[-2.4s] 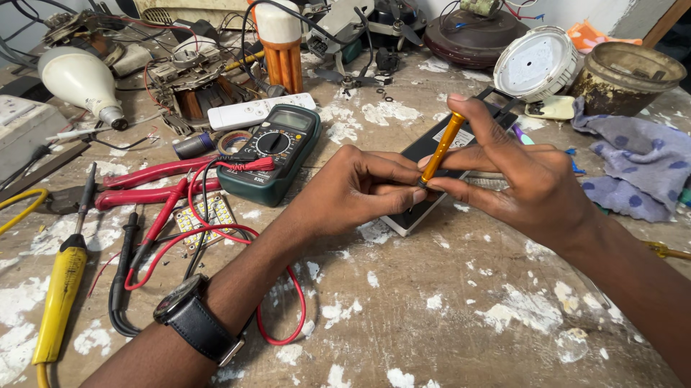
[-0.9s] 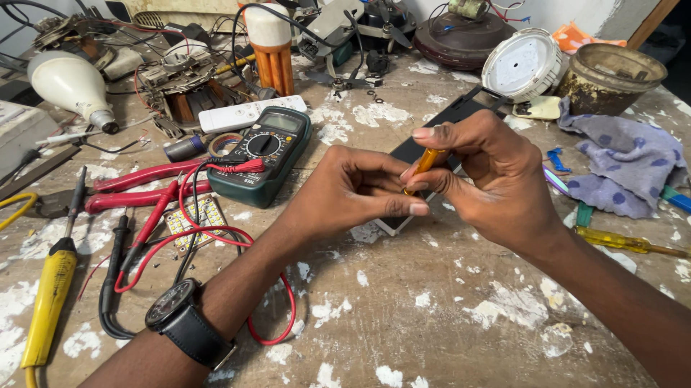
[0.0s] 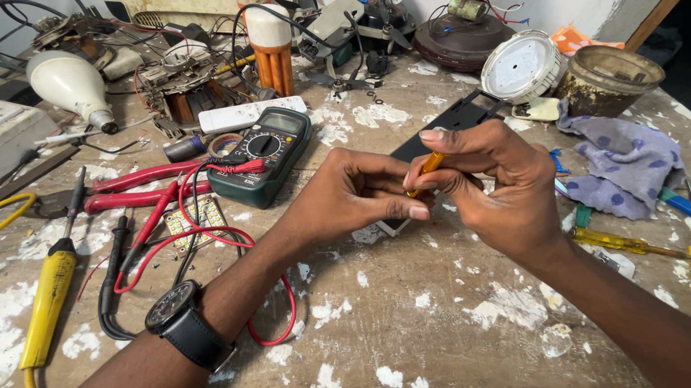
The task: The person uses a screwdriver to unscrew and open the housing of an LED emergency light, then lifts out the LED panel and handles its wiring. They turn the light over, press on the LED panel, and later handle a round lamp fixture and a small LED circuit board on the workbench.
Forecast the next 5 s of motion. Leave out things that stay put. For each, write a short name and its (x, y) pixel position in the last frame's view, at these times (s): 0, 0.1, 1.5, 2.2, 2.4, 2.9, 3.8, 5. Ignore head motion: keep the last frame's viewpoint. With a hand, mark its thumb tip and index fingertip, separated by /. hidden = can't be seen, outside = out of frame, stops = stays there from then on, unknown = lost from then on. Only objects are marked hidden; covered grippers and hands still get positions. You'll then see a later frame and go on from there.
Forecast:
orange precision screwdriver: (429, 167) (423, 159) (405, 162) (395, 161) (398, 160) (386, 160) (392, 160) (386, 157)
black and white LED emergency light: (441, 158) (435, 152) (402, 157) stops
left hand: (415, 207)/(425, 186) (414, 200)/(420, 182) (284, 118)/(270, 105) (306, 304)/(292, 295) (318, 309)/(303, 299) (343, 252)/(328, 236) (386, 191)/(379, 178) (383, 187)/(382, 174)
right hand: (437, 171)/(432, 141) (431, 164)/(426, 134) (398, 176)/(409, 134) (393, 170)/(401, 132) (395, 169)/(404, 131) (385, 173)/(388, 135) (395, 163)/(391, 138) (391, 170)/(381, 124)

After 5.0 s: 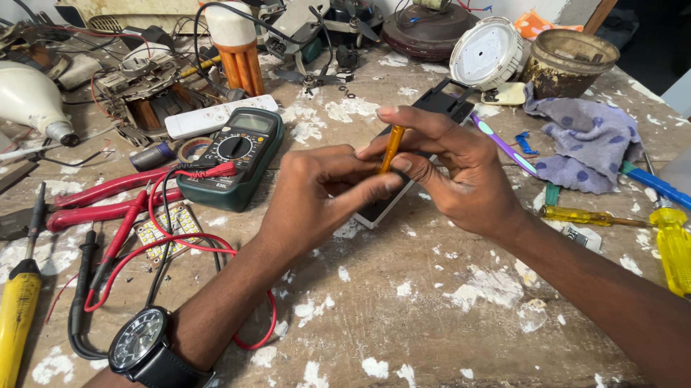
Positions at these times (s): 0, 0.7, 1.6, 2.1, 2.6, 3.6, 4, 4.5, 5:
orange precision screwdriver: (391, 151) (400, 155) (405, 166) (398, 150) (397, 155) (413, 154) (407, 162) (392, 169) (390, 163)
left hand: (389, 186)/(385, 171) (394, 187)/(390, 169) (404, 198)/(396, 165) (390, 177)/(389, 159) (390, 185)/(396, 164) (386, 219)/(386, 172) (378, 218)/(376, 162) (371, 225)/(380, 173) (371, 221)/(378, 171)
right hand: (397, 165)/(385, 113) (391, 222)/(380, 211) (398, 215)/(392, 204) (396, 214)/(382, 204) (388, 226)/(373, 183) (411, 164)/(399, 158) (401, 176)/(395, 169) (390, 184)/(382, 176) (376, 185)/(382, 168)

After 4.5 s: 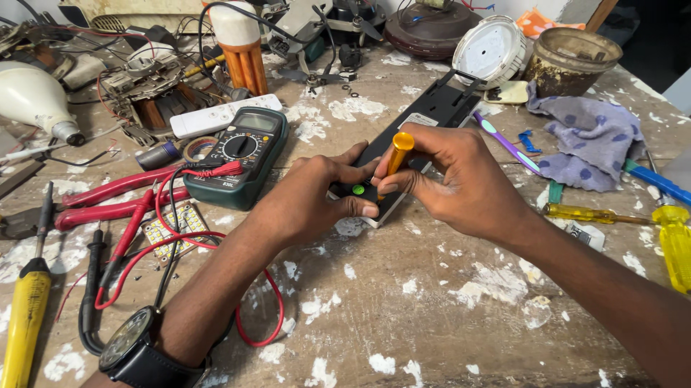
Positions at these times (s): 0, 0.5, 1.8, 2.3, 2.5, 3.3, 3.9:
orange precision screwdriver: (393, 167) (391, 161) (389, 161) (417, 165) (412, 162) (475, 96) (481, 95)
left hand: (373, 221)/(381, 171) (372, 218)/(380, 169) (373, 218)/(379, 175) (377, 220)/(384, 166) (372, 230)/(384, 161) (383, 219)/(369, 157) (353, 181)/(346, 140)
right hand: (391, 182)/(384, 174) (378, 182)/(384, 166) (382, 182)/(374, 175) (411, 189)/(388, 186) (407, 186)/(390, 183) (469, 112)/(460, 107) (479, 134)/(470, 86)

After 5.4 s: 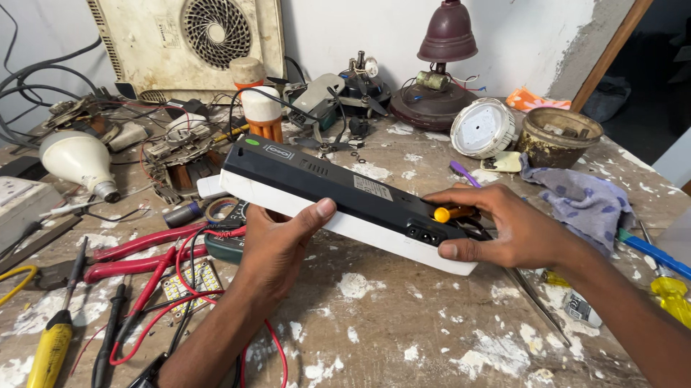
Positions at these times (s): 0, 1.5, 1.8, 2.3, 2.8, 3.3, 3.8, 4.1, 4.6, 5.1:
orange precision screwdriver: (456, 212) (461, 233) (452, 230) (439, 229) (442, 232) (448, 253) (447, 263) (445, 260) (441, 256) (435, 258)
black and white LED emergency light: (351, 205) (370, 218) (364, 212) (358, 204) (363, 213) (377, 231) (383, 237) (379, 239) stops
left hand: (325, 206)/(313, 183) (349, 221)/(325, 198) (355, 224)/(326, 191) (356, 217)/(353, 197) (355, 222)/(340, 193) (366, 239)/(344, 208) (369, 244)/(352, 223) (378, 248)/(357, 233) (382, 245)/(352, 225) (385, 242)/(368, 249)
right hand: (442, 258)/(426, 205) (442, 272)/(421, 233) (430, 266)/(414, 229) (423, 266)/(403, 221) (411, 270)/(407, 220) (413, 296)/(433, 233) (414, 297)/(444, 256) (415, 295)/(445, 255) (409, 290)/(444, 255) (408, 293)/(440, 255)

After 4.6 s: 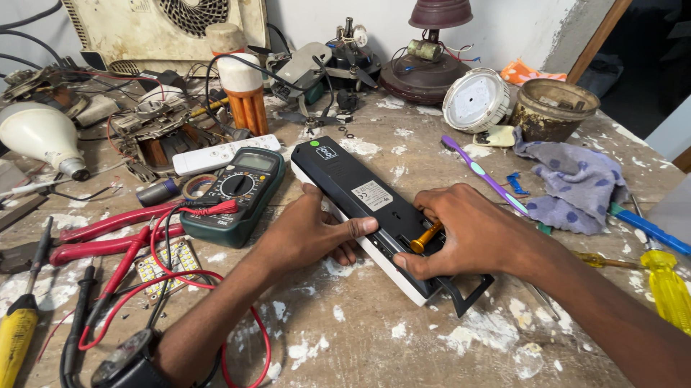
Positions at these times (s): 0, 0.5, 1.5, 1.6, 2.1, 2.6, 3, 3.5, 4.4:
orange precision screwdriver: (431, 233) (424, 235) hidden hidden (541, 288) (558, 270) (464, 179) (452, 212) (452, 228)
left hand: (371, 222)/(340, 202) (373, 219)/(357, 227) (452, 339)/(452, 294) (468, 348)/(459, 304) (507, 267)/(527, 259) (516, 255)/(530, 247) (462, 204)/(464, 194) (446, 271)/(452, 255) (430, 281)/(445, 260)
right hand: (398, 266)/(434, 231) (396, 270)/(430, 231) (417, 183)/(426, 207) (425, 173)/(434, 194) (503, 107)/(518, 124) (491, 110)/(507, 130) (483, 178)/(457, 164) (450, 206)/(448, 215) (447, 247)/(449, 239)

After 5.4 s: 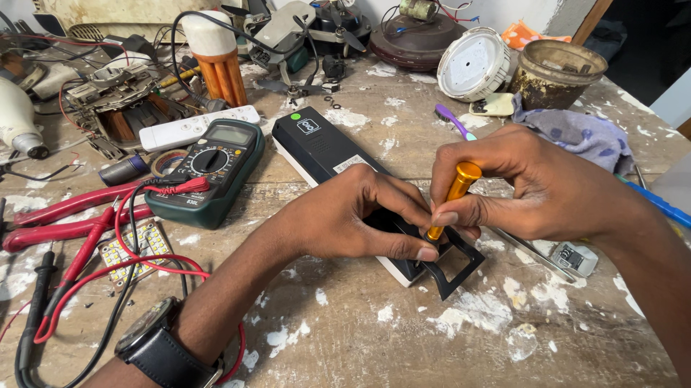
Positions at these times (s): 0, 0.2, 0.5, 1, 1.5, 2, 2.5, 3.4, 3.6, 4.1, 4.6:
orange precision screwdriver: (449, 205) (449, 204) (446, 205) (452, 216) (448, 223) hidden hidden hidden hidden hidden hidden
left hand: (424, 262)/(438, 238) (423, 261)/(437, 240) (419, 258)/(432, 245) (414, 260)/(436, 243) (391, 283)/(429, 202) (394, 280)/(426, 205) (394, 278)/(427, 199) (407, 255)/(427, 210) stops
right hand: (443, 223)/(449, 221) (443, 223)/(448, 219) (434, 223)/(444, 214) (453, 243)/(444, 217) (481, 248)/(443, 229) (478, 257)/(475, 252) (444, 258)/(474, 241) (479, 233)/(492, 237) (432, 246)/(455, 223) (457, 237)/(434, 225) (440, 252)/(452, 222)

